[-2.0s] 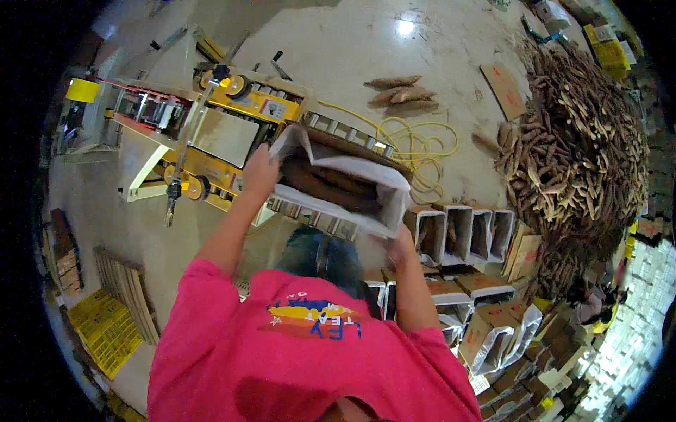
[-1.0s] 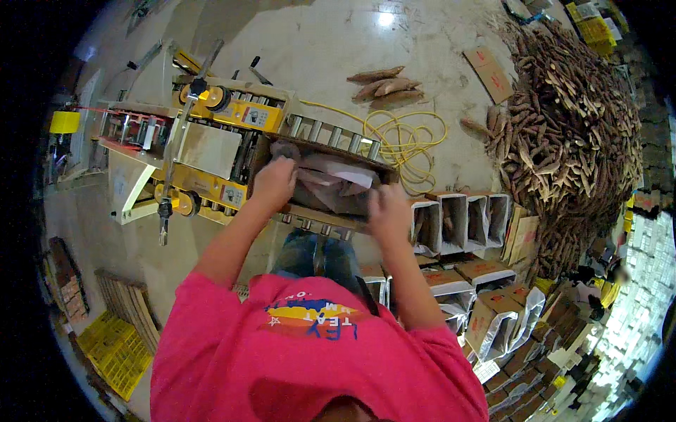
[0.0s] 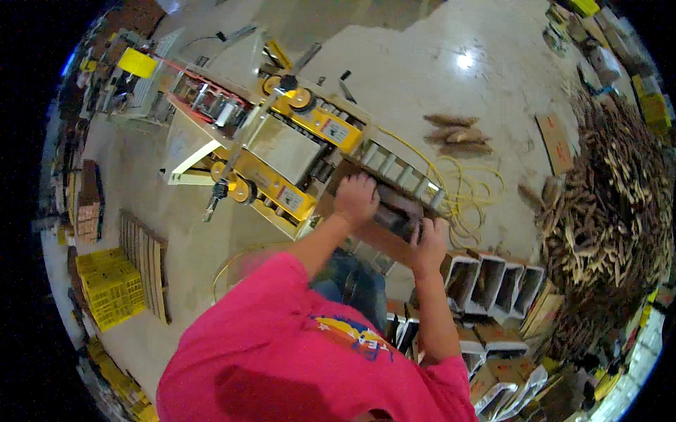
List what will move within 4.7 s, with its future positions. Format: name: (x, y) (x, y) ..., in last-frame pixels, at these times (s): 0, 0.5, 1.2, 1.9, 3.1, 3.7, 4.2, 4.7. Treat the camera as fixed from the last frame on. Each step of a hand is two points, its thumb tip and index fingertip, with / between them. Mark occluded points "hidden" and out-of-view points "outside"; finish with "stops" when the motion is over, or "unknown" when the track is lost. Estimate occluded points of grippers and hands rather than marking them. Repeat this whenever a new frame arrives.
paper-lined cardboard box of yams: (384, 211) (387, 213) (381, 211) (332, 177) hidden hidden (184, 84) (184, 84)
sealed brown cardboard box: hidden hidden hidden (158, 101) (174, 94) (163, 87) (136, 69) (137, 76)
left hand: (374, 193)/(369, 188) (367, 183)/(358, 161) (366, 205)/(362, 181) (265, 282)/(269, 276) (161, 131)/(170, 136) (144, 107)/(154, 101) (133, 90)/(140, 90) (136, 97)/(138, 97)
right hand: (413, 225)/(420, 222) (407, 233)/(417, 219) (421, 229)/(426, 213) (353, 172)/(367, 162) (167, 87)/(170, 75) (164, 55)/(175, 48) (136, 77)/(139, 64) (139, 155)/(146, 151)

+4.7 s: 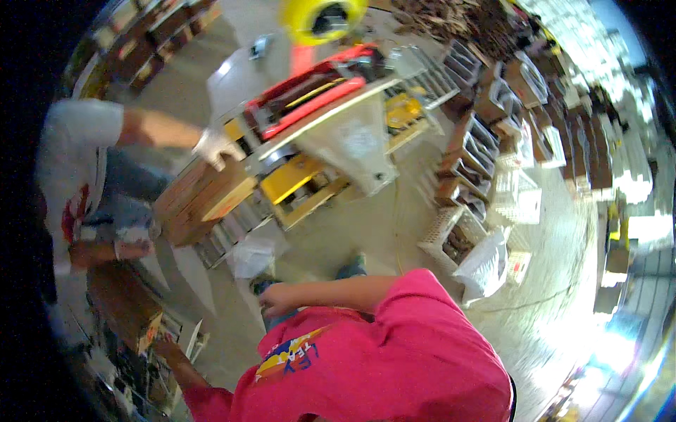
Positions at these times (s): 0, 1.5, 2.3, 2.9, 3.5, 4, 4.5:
paper-lined cardboard box of yams: (468, 176) (468, 176) (469, 175) (461, 169) (454, 161) (490, 148) (499, 87)
paper-lined cardboard box of yams: (462, 198) (462, 198) (460, 202) (454, 193) (448, 187) (476, 179) (505, 122)
left hand: (154, 335)/(155, 334) (475, 171)/(470, 175) (462, 183)/(460, 186) (457, 177)/(455, 179) (450, 167)/(448, 171) (490, 159)/(487, 165) (509, 99)/(508, 103)
right hand: (270, 316)/(264, 307) (478, 218)/(477, 222) (474, 204)/(472, 207) (469, 186)/(463, 188) (465, 182)/(457, 185) (503, 180)/(494, 179) (520, 100)/(510, 102)

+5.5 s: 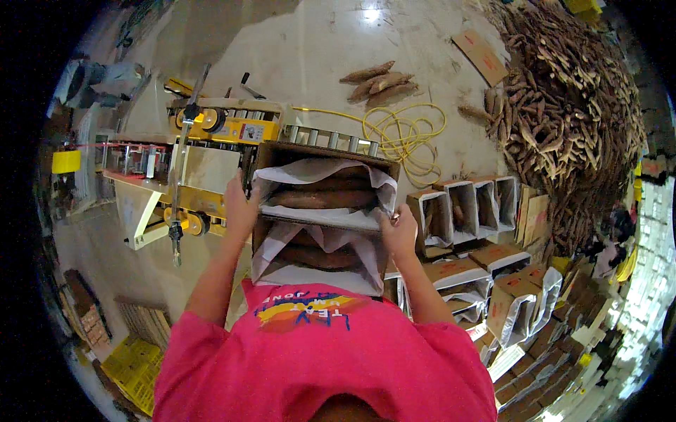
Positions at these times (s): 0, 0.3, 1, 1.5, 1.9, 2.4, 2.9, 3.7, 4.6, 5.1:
paper-lined cardboard box of yams: (325, 190) (327, 188) (328, 185) (329, 186) (331, 186) (333, 178) (334, 186) (318, 180) (221, 163) hidden
paper-lined cardboard box of yams: (319, 253) (319, 253) (319, 253) (319, 253) (319, 253) (319, 253) (319, 253) (319, 253) (324, 246) (325, 201)
left hand: (254, 189)/(245, 179) (268, 197)/(261, 189) (291, 178)/(288, 176) (301, 207)/(291, 187) (309, 201)/(301, 190) (318, 175)/(310, 173) (346, 166)/(337, 143) (306, 207)/(319, 181) (267, 229)/(263, 224) (257, 173)/(255, 163)
right hand: (380, 214)/(393, 218) (388, 217)/(395, 219) (372, 173)/(373, 174) (371, 211)/(392, 195) (356, 217)/(376, 197) (365, 204)/(390, 181) (365, 217)/(369, 196) (359, 194)/(382, 179) (374, 211)/(356, 211) (385, 169)/(371, 172)

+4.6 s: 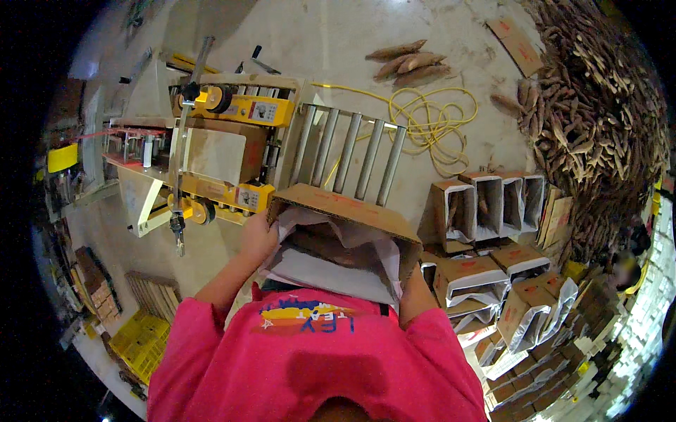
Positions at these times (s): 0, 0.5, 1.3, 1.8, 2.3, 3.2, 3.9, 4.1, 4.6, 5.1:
paper-lined cardboard box of yams: (340, 245) (342, 202) (333, 190) (332, 194) (337, 175) (337, 176) (286, 161) (272, 159) (263, 157) hidden
left hand: (276, 224)/(272, 218) (263, 165)/(261, 153) (290, 179)/(289, 178) (262, 187)/(234, 168) (304, 180)/(296, 161) (322, 135)/(319, 113) (258, 154)/(234, 132) (257, 155)/(235, 133) (251, 148)/(239, 127) (249, 136)/(240, 114)
right hand: (396, 203)/(377, 202) (413, 160)/(396, 163) (390, 184)/(382, 187) (411, 219)/(433, 209) (389, 210)/(415, 189) (377, 206)/(402, 195) (335, 168)/(358, 162) (307, 165)/(335, 158) (242, 177)/(247, 176) (425, 315)/(425, 302)

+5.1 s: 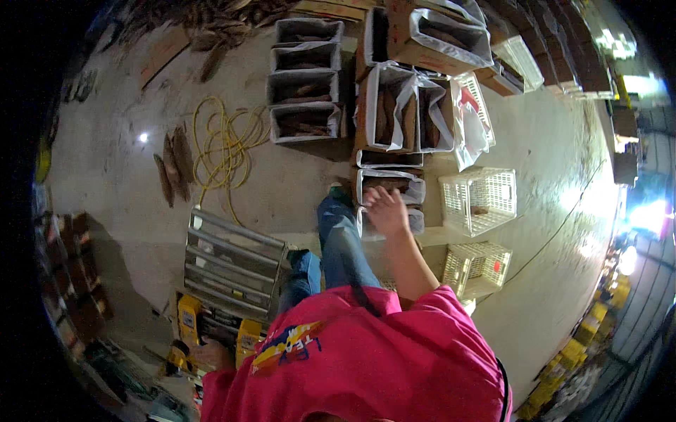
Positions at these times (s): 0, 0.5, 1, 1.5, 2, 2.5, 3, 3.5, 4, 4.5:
paper-lined cardboard box of yams: (433, 116) (426, 129) (423, 127) (422, 145) (266, 194) (222, 283) (216, 286) (215, 292) (211, 277) (213, 288)
paper-lined cardboard box of yams: (389, 109) (376, 117) (374, 109) (359, 154) (300, 279) (284, 301) stops
left hand: (202, 332)/(187, 336) (375, 134)/(369, 120) (410, 115)/(400, 102) (402, 148)/(386, 132) (285, 242)/(266, 245) (240, 294)/(249, 293) (230, 333)/(229, 339) (230, 337)/(231, 343) (211, 313)/(207, 309) (195, 322)/(180, 331)
right hand: (391, 192)/(375, 189) (413, 165)/(398, 161) (397, 151)/(385, 148) (413, 177)/(399, 179) (313, 171)/(308, 181) (233, 230)/(242, 232) (237, 233)/(244, 232) (226, 267)/(227, 265) (221, 255)/(225, 246) (229, 262)/(231, 255)

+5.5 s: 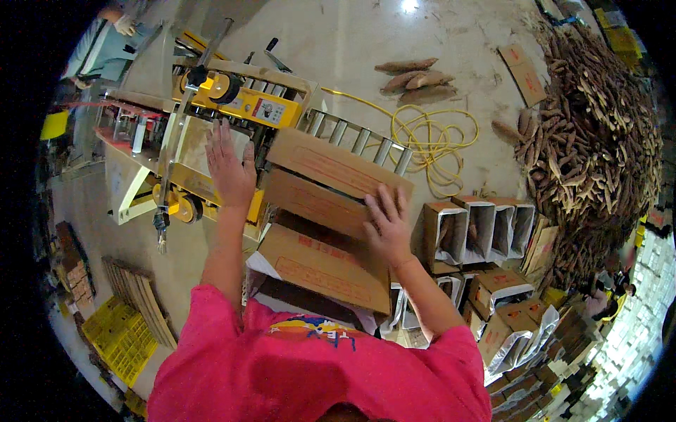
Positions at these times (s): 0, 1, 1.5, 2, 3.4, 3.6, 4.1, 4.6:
paper-lined cardboard box of yams: (336, 185) (213, 146) hidden hidden hidden hidden hidden hidden
paper-lined cardboard box of yams: (319, 272) (320, 273) (349, 247) (359, 211) (360, 199) (345, 192) (358, 201) (341, 196)
left hand: (255, 145)/(237, 125) (258, 257)/(253, 246) (297, 182)/(283, 172) (276, 186)/(275, 185) (327, 202)/(328, 197) (320, 201)/(320, 194) (335, 203)/(320, 188) (303, 154)/(291, 147)
right hand: (368, 224)/(368, 197) (380, 252)/(363, 249) (419, 219)/(398, 210) (412, 250)/(421, 247) (426, 224)/(433, 219) (398, 224)/(406, 213) (378, 217)/(390, 208) (388, 182)/(404, 155)

